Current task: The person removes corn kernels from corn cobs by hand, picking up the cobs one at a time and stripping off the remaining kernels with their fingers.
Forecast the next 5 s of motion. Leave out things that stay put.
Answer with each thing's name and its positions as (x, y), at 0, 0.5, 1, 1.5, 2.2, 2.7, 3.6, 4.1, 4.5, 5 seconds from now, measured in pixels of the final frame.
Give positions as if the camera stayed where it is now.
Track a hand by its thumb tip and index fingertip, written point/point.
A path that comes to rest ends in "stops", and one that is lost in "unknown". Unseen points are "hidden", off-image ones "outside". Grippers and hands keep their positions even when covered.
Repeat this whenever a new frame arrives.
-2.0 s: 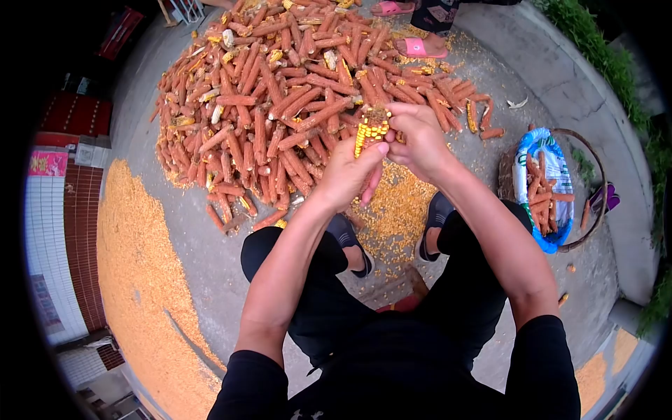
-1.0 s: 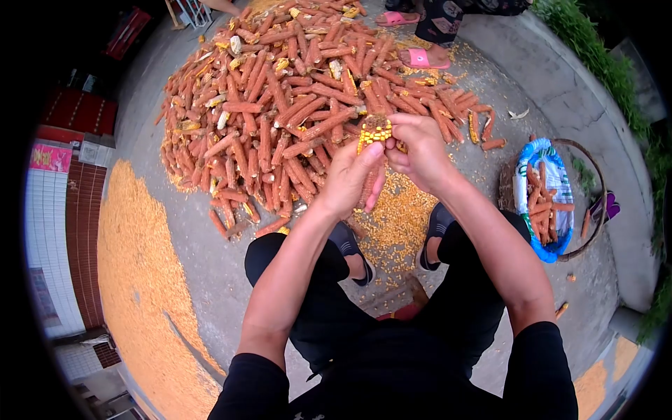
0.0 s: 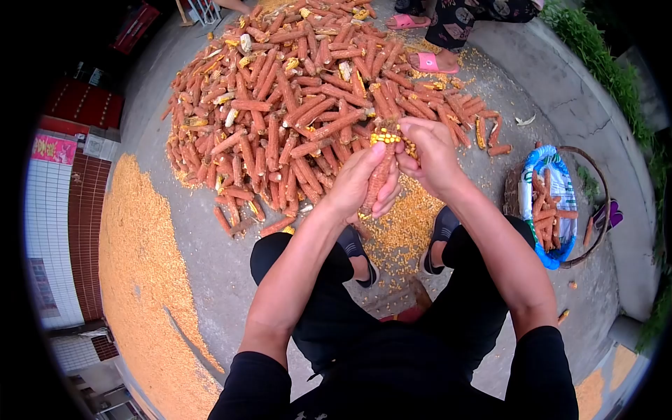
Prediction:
reddish corn cob with patches of yellow kernels: (379, 168) (379, 169) (374, 166) (375, 162) (391, 157) (385, 168) (378, 161) (375, 168) (370, 169) (379, 152)
left hand: (377, 140)/(395, 169) (371, 141)/(393, 174) (393, 171)/(391, 171) (389, 159)/(391, 157) (404, 162)/(400, 143) (405, 189)/(402, 185) (394, 171)/(391, 170) (395, 171)/(379, 193) (384, 171)/(379, 194) (383, 148)/(395, 141)
right hand: (402, 126)/(400, 142) (402, 130)/(398, 141) (393, 136)/(383, 145) (402, 128)/(395, 129) (383, 130)/(403, 137) (386, 128)/(399, 143) (401, 119)/(403, 146) (393, 125)/(400, 144) (392, 123)/(390, 147) (398, 122)/(393, 129)

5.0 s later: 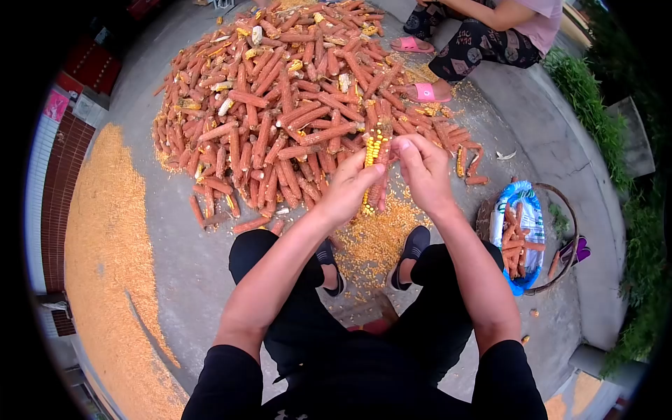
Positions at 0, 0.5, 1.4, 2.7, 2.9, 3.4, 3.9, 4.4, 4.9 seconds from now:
left hand: (382, 163)/(393, 158) (387, 169)/(379, 153) (382, 173)/(373, 155) (383, 171)/(377, 156) (394, 181)/(393, 165) (393, 174)/(382, 149) (396, 199)/(397, 187) (388, 187)/(388, 177) (391, 194)/(399, 182)
right hand: (400, 142)/(393, 147) (385, 149)/(401, 160) (394, 146)/(397, 156) (388, 151)/(392, 162) (394, 150)/(394, 163) (374, 154)/(386, 160) (390, 150)/(400, 165) (397, 140)/(391, 142) (400, 150)/(396, 155)

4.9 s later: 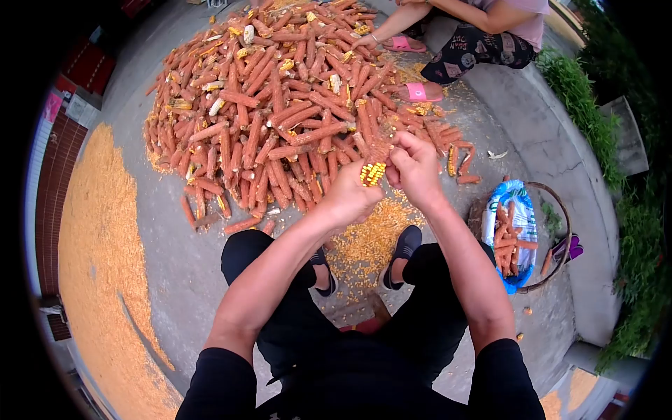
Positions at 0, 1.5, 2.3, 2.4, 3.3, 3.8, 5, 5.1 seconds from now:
reddish corn cob with patches of yellow kernels: (373, 174) (364, 175) (360, 133) (342, 140) (374, 140) (381, 149) (368, 154) (369, 154)
left hand: (382, 194)/(390, 181) (375, 197)/(371, 191) (356, 155)/(365, 135) (369, 154)/(371, 138) (376, 166)/(375, 157) (382, 183)/(385, 176) (378, 187)/(373, 181) (380, 187)/(375, 183)
right hand: (391, 150)/(387, 155) (386, 158)/(381, 145) (401, 133)/(394, 134) (390, 138)/(381, 140) (363, 148)/(382, 141) (368, 150)/(381, 155) (378, 154)/(382, 166) (380, 153)/(381, 163)

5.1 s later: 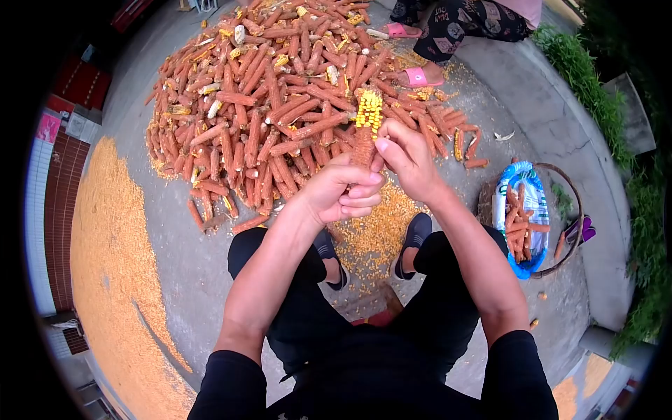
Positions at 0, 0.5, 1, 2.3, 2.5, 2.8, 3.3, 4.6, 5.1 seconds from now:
reddish corn cob with patches of yellow kernels: (364, 142) (359, 133) (353, 142) (370, 159) (369, 155) (367, 149) (361, 153) (363, 156) (375, 152)
left hand: (378, 176)/(373, 171) (378, 160)/(376, 156) (370, 154)/(363, 134) (385, 187)/(380, 181) (381, 185)/(379, 178) (385, 173)/(380, 165) (370, 154)/(381, 161) (375, 164)/(373, 145) (386, 162)/(381, 150)
right hand: (375, 140)/(379, 150) (370, 142)/(379, 147) (366, 148)/(373, 152) (372, 141)/(381, 146) (383, 141)/(384, 146) (386, 137)/(386, 141) (392, 137)/(382, 138) (382, 154)/(383, 148) (377, 140)/(388, 145)

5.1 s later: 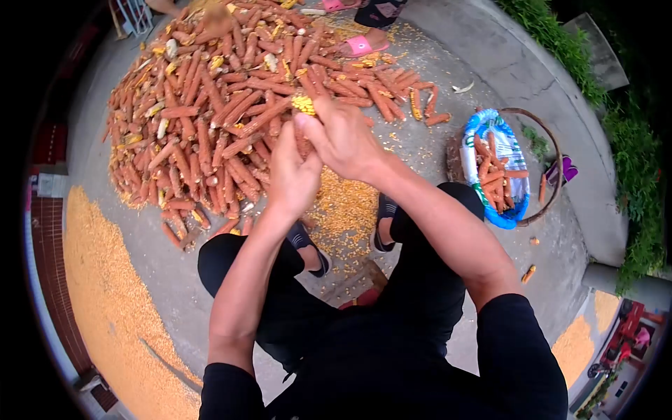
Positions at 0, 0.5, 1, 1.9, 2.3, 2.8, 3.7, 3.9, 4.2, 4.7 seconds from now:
reddish corn cob with patches of yellow kernels: (304, 131) (294, 134) (303, 134) (298, 134) (300, 136) (301, 136) (297, 134) (298, 133) (294, 133) (295, 143)
left hand: (320, 139)/(313, 128) (312, 147)/(309, 140) (308, 150)/(301, 122) (313, 149)/(313, 139) (315, 154)/(315, 147) (315, 154)/(316, 146) (311, 152)/(316, 139) (305, 142)/(305, 121) (308, 149)/(312, 134) (317, 147)/(310, 126)
right hand: (299, 118)/(318, 120) (308, 109)/(312, 124) (313, 113)/(323, 121) (311, 116)/(314, 123) (315, 117)/(320, 125) (318, 124)/(313, 131) (307, 133)/(305, 133) (305, 134)/(297, 122) (305, 133)/(302, 128) (303, 129)/(299, 117)

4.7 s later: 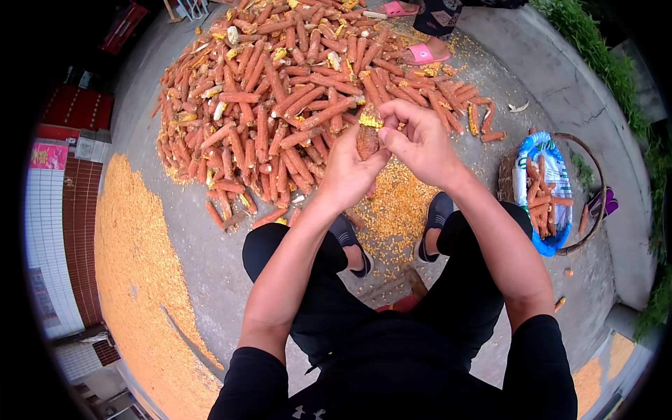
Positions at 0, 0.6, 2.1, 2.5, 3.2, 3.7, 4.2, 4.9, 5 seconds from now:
reddish corn cob with patches of yellow kernels: (369, 144) (369, 149) (397, 140) (556, 177) hidden hidden hidden hidden hidden
short reddish corn cob with a few kernels at the tip: hidden hidden (346, 197) (346, 197) (346, 197) (346, 197) (355, 198) (352, 186) (346, 174)
left hand: (389, 151)/(383, 129) (389, 170)/(377, 170) (350, 121)/(355, 120) (276, 117)/(283, 117) (261, 117)/(268, 115) (246, 123)/(257, 118) (249, 134)/(256, 130) (288, 129)/(291, 125) (302, 138)/(299, 130)
right hand: (379, 131)/(376, 119) (388, 132)/(376, 136) (428, 148)/(430, 149) (566, 183)/(564, 195) (437, 170)/(429, 160) (359, 184)/(354, 181) (378, 195)/(372, 184) (354, 178)/(354, 170) (351, 163)/(349, 156)

